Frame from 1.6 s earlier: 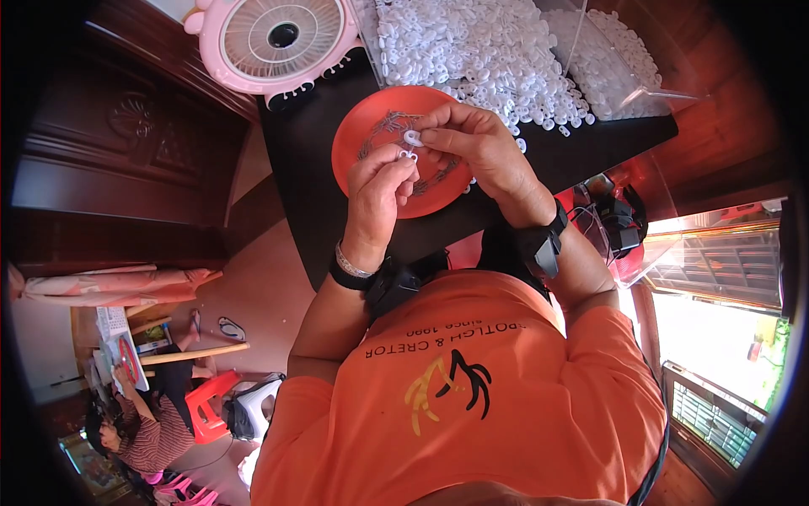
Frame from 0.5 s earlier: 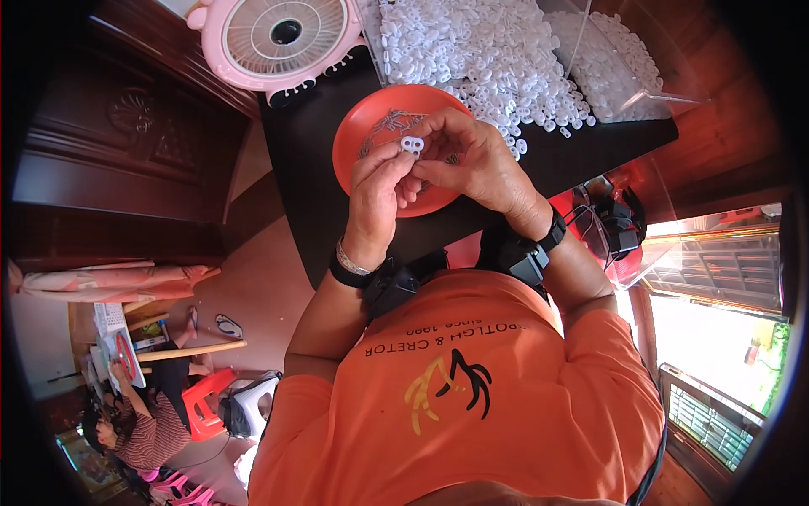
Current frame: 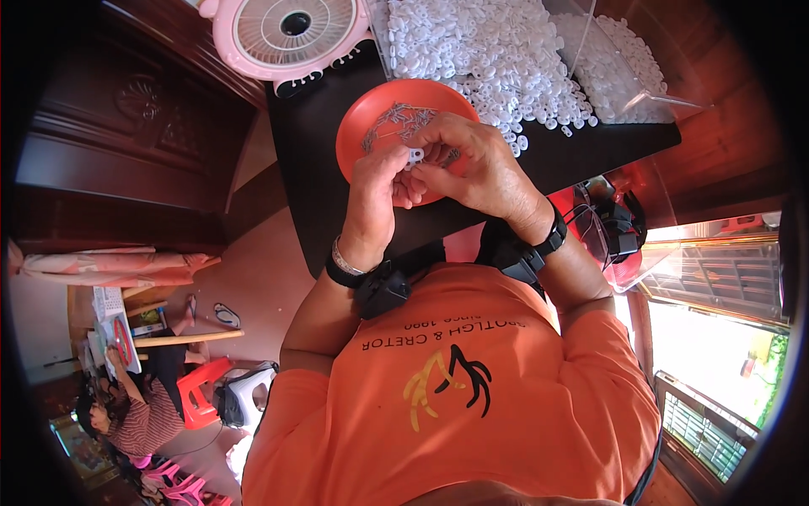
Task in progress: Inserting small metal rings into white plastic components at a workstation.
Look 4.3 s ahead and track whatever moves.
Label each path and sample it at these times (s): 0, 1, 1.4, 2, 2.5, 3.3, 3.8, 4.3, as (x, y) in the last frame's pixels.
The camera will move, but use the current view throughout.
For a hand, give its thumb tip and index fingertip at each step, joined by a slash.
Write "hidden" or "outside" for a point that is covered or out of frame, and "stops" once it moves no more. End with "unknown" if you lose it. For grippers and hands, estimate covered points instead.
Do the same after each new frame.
white plastic two-hole piece: (411, 163) (394, 190) (391, 201) (389, 199) (386, 202) (376, 190) (387, 176) (337, 139)
white oval plastic piece: (415, 156) (393, 183) (388, 193) (386, 192) (383, 193) (415, 125) (401, 163) (349, 136)
left hand: (397, 148)/(420, 170) (377, 189)/(403, 193) (375, 200)/(395, 208) (373, 198)/(392, 203) (371, 197)/(392, 204) (363, 186)/(380, 196) (371, 168)/(390, 172) (329, 136)/(341, 141)
right hand: (424, 171)/(416, 143) (401, 204)/(393, 171) (396, 218)/(390, 181) (394, 215)/(387, 181) (397, 202)/(387, 181) (424, 133)/(421, 120) (408, 155)/(395, 151) (401, 126)/(394, 122)

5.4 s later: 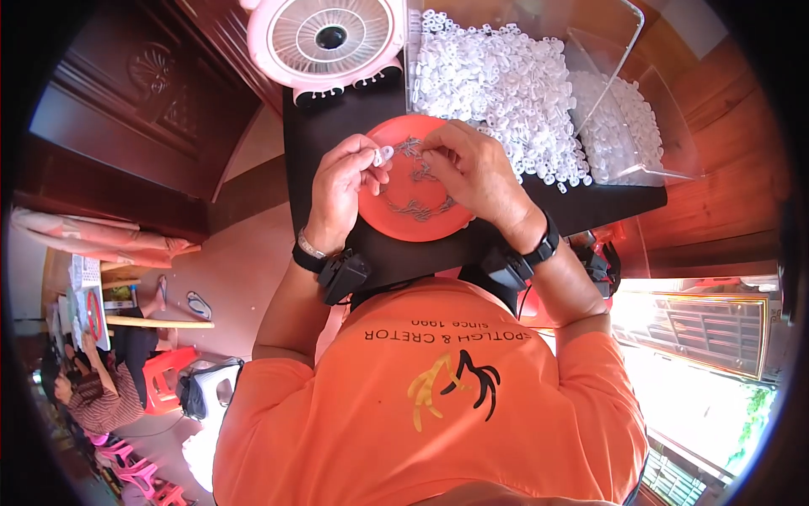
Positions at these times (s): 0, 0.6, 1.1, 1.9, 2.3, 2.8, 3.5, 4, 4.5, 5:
white plastic two-hole piece: (378, 157) (388, 165) (385, 164) (385, 164) (389, 167) (386, 167) (368, 157) (386, 163) stops
white oval plastic piece: (387, 152) (395, 165) (393, 164) (394, 166) (396, 167) (392, 172) (380, 165) (392, 167) stops
small thin metal pin: (416, 153) (411, 161) (407, 161) (405, 163) (407, 166) (399, 176) (405, 161) (407, 162) (408, 171) (404, 169)
right hand: (433, 159)/(433, 150) (429, 165)/(425, 156) (422, 163)/(422, 156) (417, 165)/(419, 158) (422, 168)/(420, 162) (415, 178)/(415, 171) (422, 165)/(425, 157) (420, 171)/(420, 161) (420, 176)/(421, 168) (421, 175)/(421, 170)

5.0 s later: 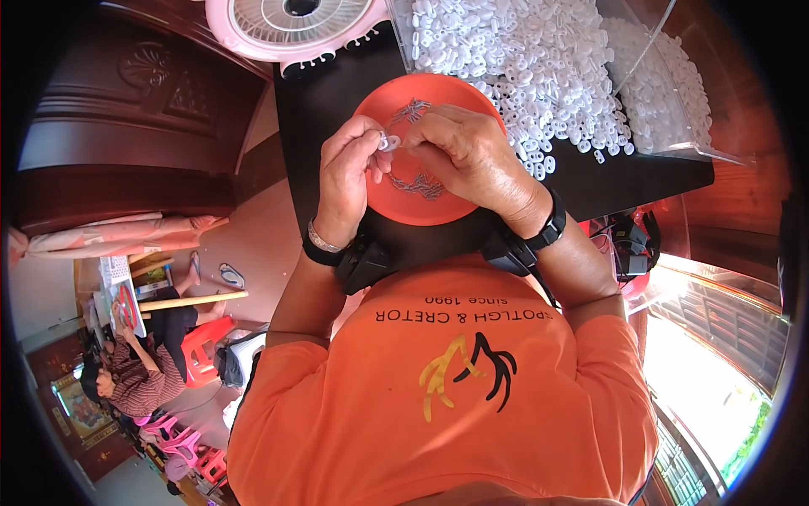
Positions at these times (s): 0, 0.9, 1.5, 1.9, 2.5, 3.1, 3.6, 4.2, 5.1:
white plastic two-hole piece: (383, 140) (382, 141) (387, 141) (381, 137) (395, 140) (397, 141) (344, 128) (349, 130) (353, 133)
left hand: (371, 130)/(387, 142) (370, 131)/(383, 148) (376, 132)/(390, 146) (368, 130)/(383, 139) (383, 132)/(398, 144) (384, 136)/(396, 147) (334, 127)/(349, 135) (339, 128)/(354, 136) (343, 130)/(358, 142)
right hand: (424, 148)/(422, 144) (423, 151)/(422, 143) (418, 157)/(416, 154) (420, 144)/(420, 140) (434, 139)/(429, 132) (442, 126)/(441, 116) (417, 166)/(413, 159) (427, 152)/(426, 146) (426, 139)/(427, 132)

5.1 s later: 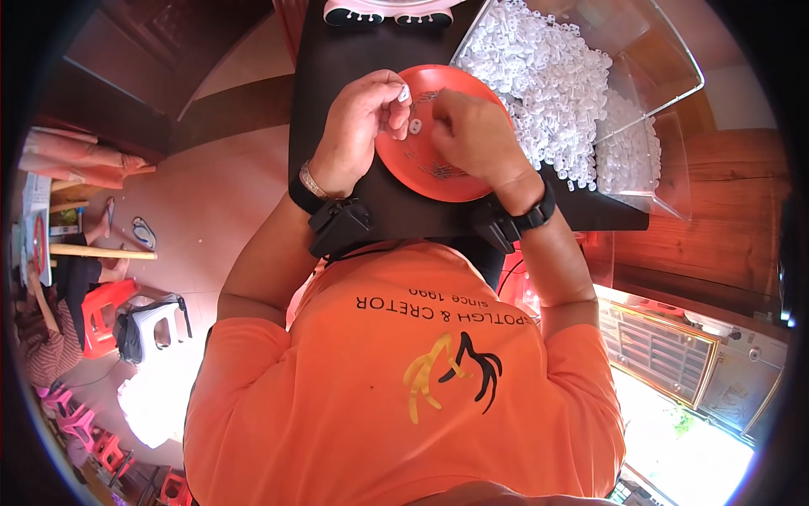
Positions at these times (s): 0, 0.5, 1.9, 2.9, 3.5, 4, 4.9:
white plastic two-hole piece: (403, 92) (433, 119) (441, 125) (440, 127) (438, 127) (415, 94) (424, 107)
white oval plastic piece: (415, 126) (415, 126) (415, 126) (415, 126) (415, 126) (415, 126) (451, 119)
left hand: (394, 85)/(404, 102) (428, 110)/(431, 125) (438, 125)/(440, 141) (438, 126)/(430, 144) (439, 132)/(431, 147) (411, 90)/(417, 108) (419, 102)/(423, 120)
right hand: (444, 126)/(447, 121) (442, 133)/(443, 127) (450, 125)/(453, 130) (460, 116)/(450, 131) (452, 125)/(449, 133) (457, 93)/(449, 98) (453, 117)/(444, 117)

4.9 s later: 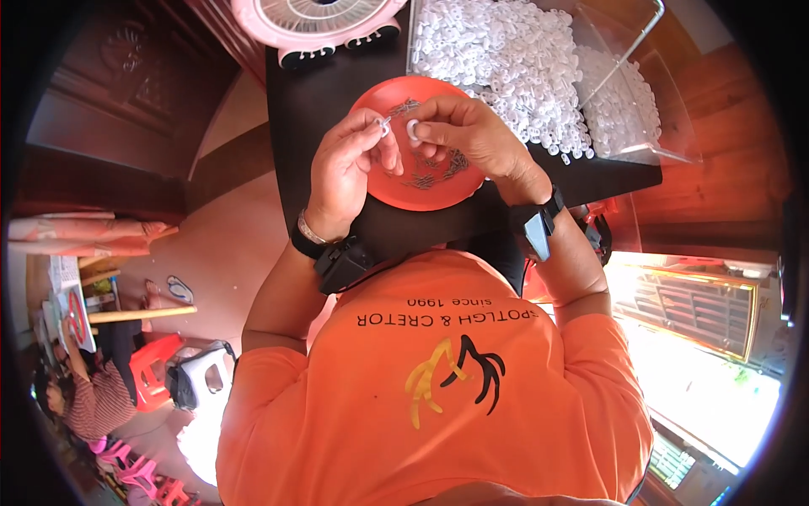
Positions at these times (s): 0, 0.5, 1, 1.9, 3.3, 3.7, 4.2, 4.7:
white plastic two-hole piece: (383, 126) (386, 134) (391, 138) (400, 140) (399, 144) (400, 142) (403, 139) (407, 146)
white oval plastic piece: (413, 130) (411, 134) (398, 147) (416, 127) (413, 133) (409, 137) (407, 132) (408, 140)
left hand: (376, 123)/(387, 139) (380, 131)/(391, 147) (378, 136)/(392, 148) (397, 139)/(399, 153) (394, 143)/(395, 161) (397, 147)/(399, 160) (395, 139)/(408, 147) (394, 134)/(411, 140)
right hand: (417, 127)/(410, 129) (418, 136)/(410, 130) (412, 151)/(399, 140) (424, 128)/(413, 119) (422, 132)/(412, 128) (419, 137)/(409, 131) (414, 148)/(406, 127) (403, 156)/(400, 125)

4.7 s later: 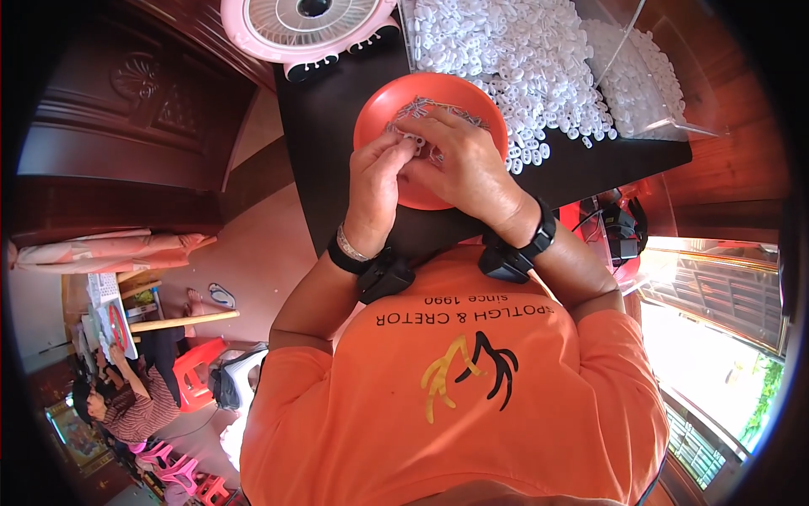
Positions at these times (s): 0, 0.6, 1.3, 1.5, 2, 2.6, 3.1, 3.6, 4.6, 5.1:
white plastic two-hole piece: hidden hidden hidden hidden hidden hidden hidden (444, 141) (423, 153) (413, 140)
left hand: (401, 136)/(419, 140) (389, 137)/(416, 143) (390, 143)/(411, 152) (402, 141)/(421, 152) (407, 145)/(425, 161) (406, 144)/(423, 160) (414, 149)/(428, 165) (425, 150)/(432, 159) (411, 148)/(430, 155) (408, 139)/(420, 152)
right hand: (412, 157)/(404, 127) (405, 161)/(411, 145) (515, 84)/(517, 73) (653, 22)/(669, 6) (564, 126)/(561, 113) (500, 92)/(498, 84) (522, 85)/(525, 81) (453, 145)/(449, 152) (432, 162)/(421, 147) (423, 149)/(425, 130)

